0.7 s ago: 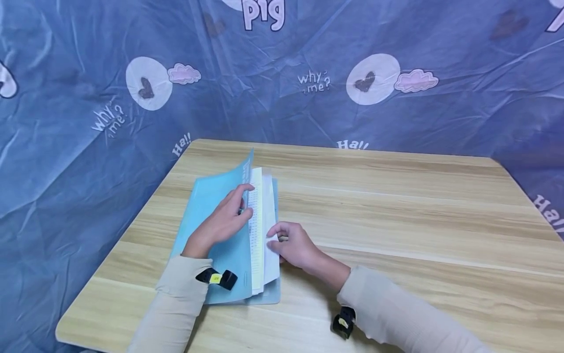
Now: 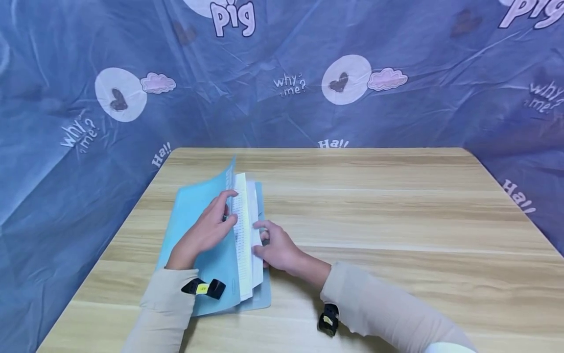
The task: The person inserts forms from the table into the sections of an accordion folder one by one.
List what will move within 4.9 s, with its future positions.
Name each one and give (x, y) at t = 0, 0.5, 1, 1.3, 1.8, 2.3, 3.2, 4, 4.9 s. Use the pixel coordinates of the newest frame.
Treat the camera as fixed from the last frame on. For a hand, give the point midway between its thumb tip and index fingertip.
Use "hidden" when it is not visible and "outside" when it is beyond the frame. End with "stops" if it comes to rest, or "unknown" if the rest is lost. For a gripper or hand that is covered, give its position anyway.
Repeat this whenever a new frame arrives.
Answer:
light blue accordion folder: (204, 250) (204, 249) (204, 249) (205, 250) (205, 252) (205, 251) (207, 251) (214, 246) (216, 245)
white paper form: (256, 230) (255, 230) (254, 232) (251, 234) (250, 236) (248, 239) (253, 244) hidden hidden
left hand: (240, 204) (240, 204) (241, 204) (240, 204) (241, 205) (241, 205) (251, 211) (265, 225) (271, 223)
right hand: (256, 239) (259, 234) (254, 234) (252, 235) (248, 235) (244, 238) (258, 241) (266, 240) (313, 226)

